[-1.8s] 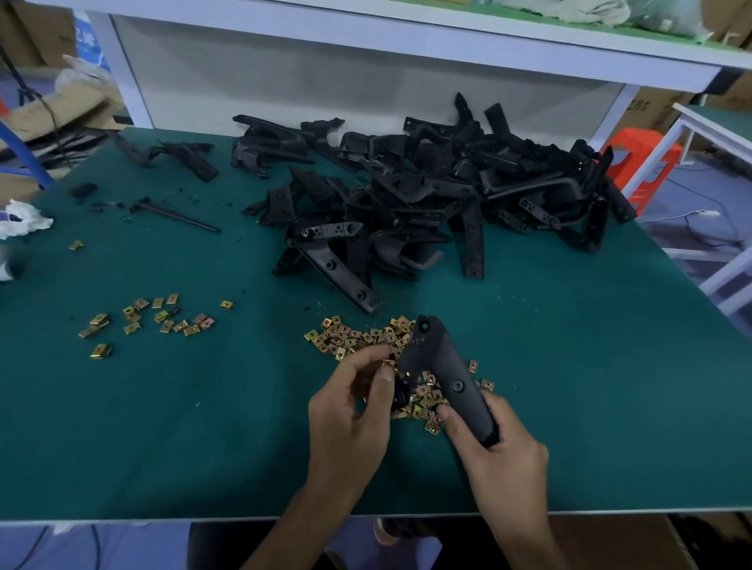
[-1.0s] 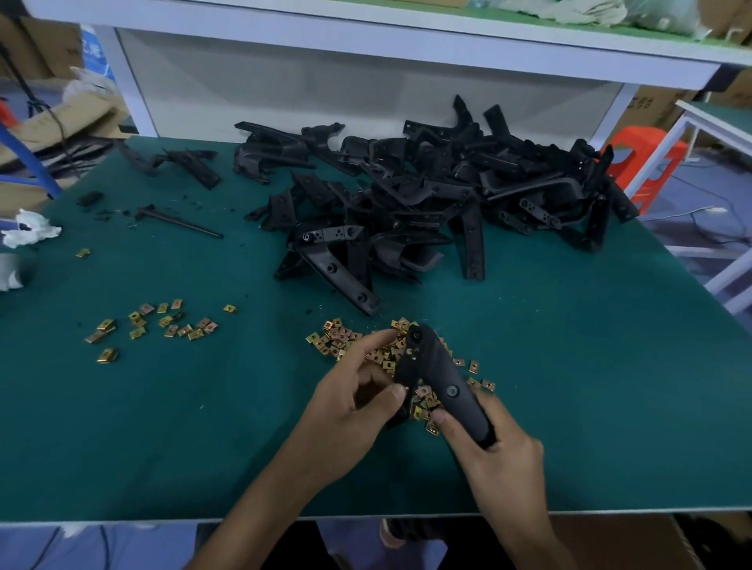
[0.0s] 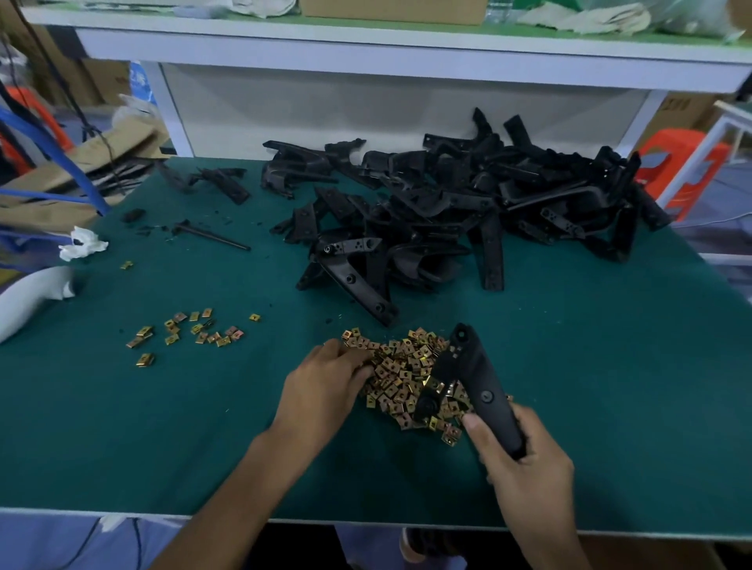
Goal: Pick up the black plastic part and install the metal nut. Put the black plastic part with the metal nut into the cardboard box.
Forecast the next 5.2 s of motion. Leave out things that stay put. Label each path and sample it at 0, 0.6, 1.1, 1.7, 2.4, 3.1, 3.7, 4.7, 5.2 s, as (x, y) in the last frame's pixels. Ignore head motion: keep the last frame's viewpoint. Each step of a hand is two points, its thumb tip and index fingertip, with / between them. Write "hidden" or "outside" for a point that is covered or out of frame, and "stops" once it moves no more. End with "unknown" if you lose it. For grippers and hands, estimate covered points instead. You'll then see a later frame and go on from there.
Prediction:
black plastic bracket: (479, 382) (469, 382) (465, 386) (461, 382) (454, 390) (444, 397) (450, 390) (496, 407) outside
brass clip nut: (437, 387) (423, 387) (414, 394) (415, 386) (409, 397) (398, 411) (407, 402) (443, 402) outside
brass clip nut: hidden hidden (407, 351) (419, 341) (408, 351) (398, 371) (407, 354) (472, 369) outside
left hand: (369, 362)/(372, 345) (347, 347)/(357, 345) (398, 352)/(408, 353) (413, 353)/(421, 347) (405, 359)/(408, 333) (397, 373)/(408, 341) (407, 363)/(408, 336) (468, 364)/(478, 351) (537, 441)/(556, 432)
right hand: (473, 427)/(482, 408) (468, 427)/(479, 404) (460, 431)/(473, 413) (455, 426)/(468, 406) (454, 430)/(463, 403) (447, 435)/(456, 409) (452, 434)/(456, 405) (490, 455)/(500, 428) outside

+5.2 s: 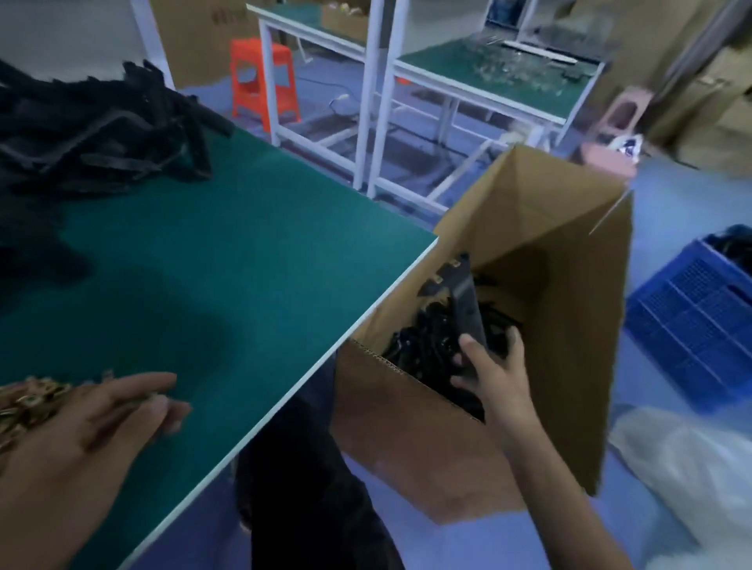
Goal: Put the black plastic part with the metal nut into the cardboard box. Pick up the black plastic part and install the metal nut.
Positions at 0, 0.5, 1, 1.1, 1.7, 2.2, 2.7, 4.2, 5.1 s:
black plastic bracket: outside outside outside outside outside (76, 252) (14, 294) (29, 309) (6, 321)
left hand: (151, 409)/(171, 382) outside outside outside outside (1, 396)/outside outside outside outside
right hand: (462, 340)/(505, 321) (304, 360)/(299, 336) (91, 342)/(79, 327) (73, 319)/(73, 308) (8, 353)/(50, 261) (79, 304)/(109, 269) (46, 335)/(52, 277) (48, 343)/(44, 294) (52, 354)/(38, 295)

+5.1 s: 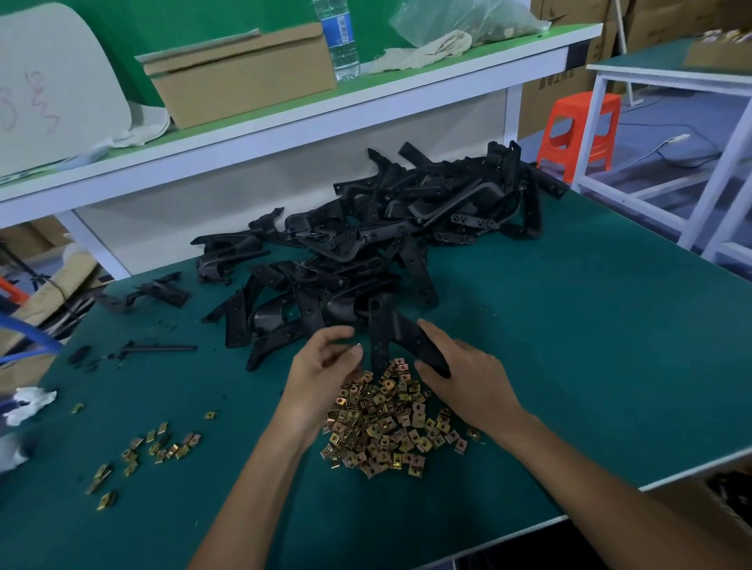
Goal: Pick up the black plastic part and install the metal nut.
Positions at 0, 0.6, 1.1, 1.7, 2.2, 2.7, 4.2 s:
black plastic bracket: (402, 329) (399, 331) (401, 338) (423, 296) (420, 305) (404, 327) (401, 334)
brass clip nut: (358, 346) (365, 350) (370, 355) (406, 307) (397, 317) (377, 346) (375, 357)
brass clip nut: hidden hidden hidden hidden hidden (359, 307) (361, 326)
left hand: (357, 349)/(358, 336) (360, 351)/(359, 332) (367, 354)/(362, 333) (373, 345)/(381, 344) (396, 358)/(395, 357) (352, 306)/(356, 302) (358, 328)/(356, 306)
right hand: (418, 361)/(422, 318) (417, 361)/(421, 315) (417, 364)/(417, 317) (429, 343)/(444, 302) (426, 345)/(440, 304) (419, 358)/(425, 313) (419, 362)/(419, 316)

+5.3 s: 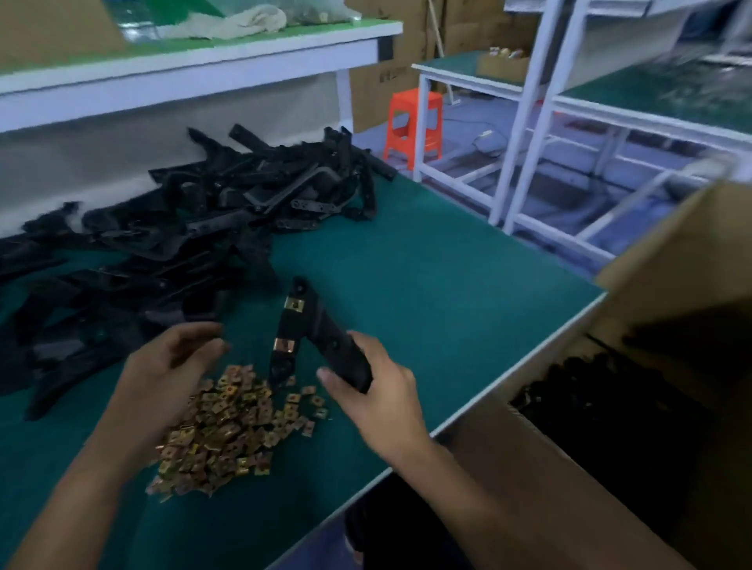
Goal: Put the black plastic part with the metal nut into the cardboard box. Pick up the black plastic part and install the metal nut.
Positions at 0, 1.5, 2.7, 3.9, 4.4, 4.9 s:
black plastic bracket: hidden (202, 299) (340, 307) (264, 338) (264, 343) (258, 354)
brass clip nut: hidden hidden hidden (214, 361) (225, 369) (221, 381)
left hand: (217, 339)/(226, 327) (233, 308)/(204, 311) (306, 367)/(306, 355) (211, 367)/(215, 354) (217, 373)/(219, 356) (215, 384)/(208, 350)
right hand: (323, 372)/(338, 338) (319, 349)/(313, 343) (322, 333)/(343, 314) (270, 364)/(287, 332) (269, 368)/(284, 318) (265, 376)/(276, 327)

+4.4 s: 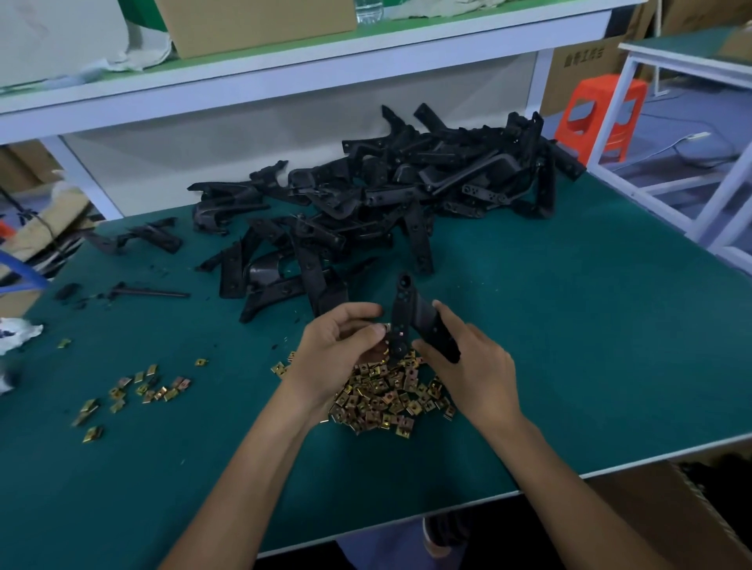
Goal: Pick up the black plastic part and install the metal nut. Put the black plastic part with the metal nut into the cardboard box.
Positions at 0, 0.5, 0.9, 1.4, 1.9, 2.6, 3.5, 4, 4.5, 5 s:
black plastic bracket: (422, 316) (415, 324) (415, 326) (439, 308) (433, 314) (422, 319) (417, 325) (470, 333) outside hidden
brass clip nut: (387, 329) (383, 339) (397, 346) (418, 312) (410, 319) (397, 332) (394, 341) (551, 404) outside hidden
brass clip nut: hidden hidden hidden hidden hidden (372, 307) (397, 308) (455, 306) outside hidden
left hand: (380, 330)/(384, 316) (378, 339)/(378, 308) (396, 342)/(388, 306) (385, 331)/(389, 327) (380, 319)/(382, 322) (366, 306)/(373, 297) (396, 306)/(392, 283) (454, 299)/(455, 294) (631, 454)/(653, 441) (450, 368)/(460, 364)
right hand: (419, 341)/(440, 298) (414, 346)/(431, 304) (415, 347)/(431, 306) (431, 331)/(456, 295) (427, 335)/(448, 298) (421, 341)/(438, 302) (414, 348)/(430, 307) (467, 367)/(499, 323) outside (554, 368)/(567, 339)

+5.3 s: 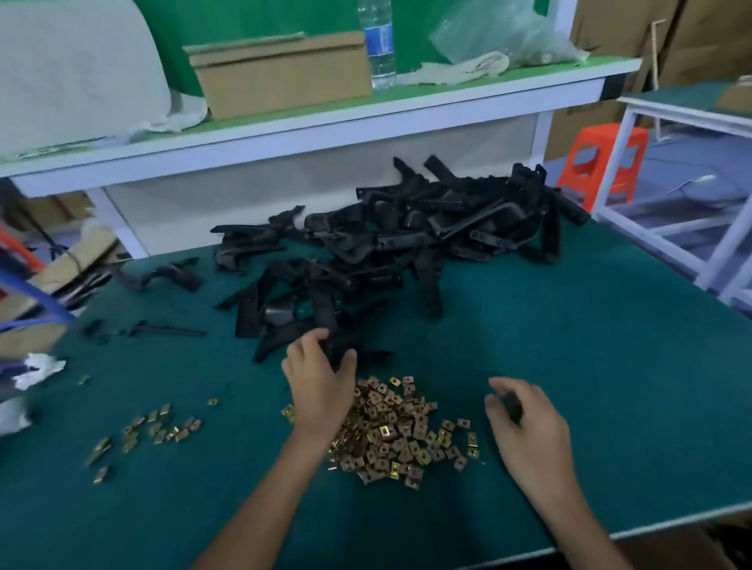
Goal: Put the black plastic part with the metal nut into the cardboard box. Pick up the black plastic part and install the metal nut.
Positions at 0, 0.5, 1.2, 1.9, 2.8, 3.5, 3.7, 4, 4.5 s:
black plastic bracket: (343, 344) (394, 335) (481, 367) (438, 372) (426, 389) (425, 393) stops
brass clip nut: hidden hidden hidden hidden (395, 375) (400, 385) (395, 382) (396, 384) (398, 391)
left hand: (350, 351)/(327, 337) (381, 330)/(376, 316) (411, 378)/(411, 372) (370, 353)/(377, 357) (390, 374)/(398, 366) (399, 374)/(404, 356) (394, 372)/(398, 354) (394, 375)/(397, 355) (396, 383)/(401, 361)
right hand: (489, 399)/(488, 383) (478, 399)/(506, 358) (462, 400)/(494, 391) (449, 409)/(457, 366) (446, 421)/(448, 376) stops

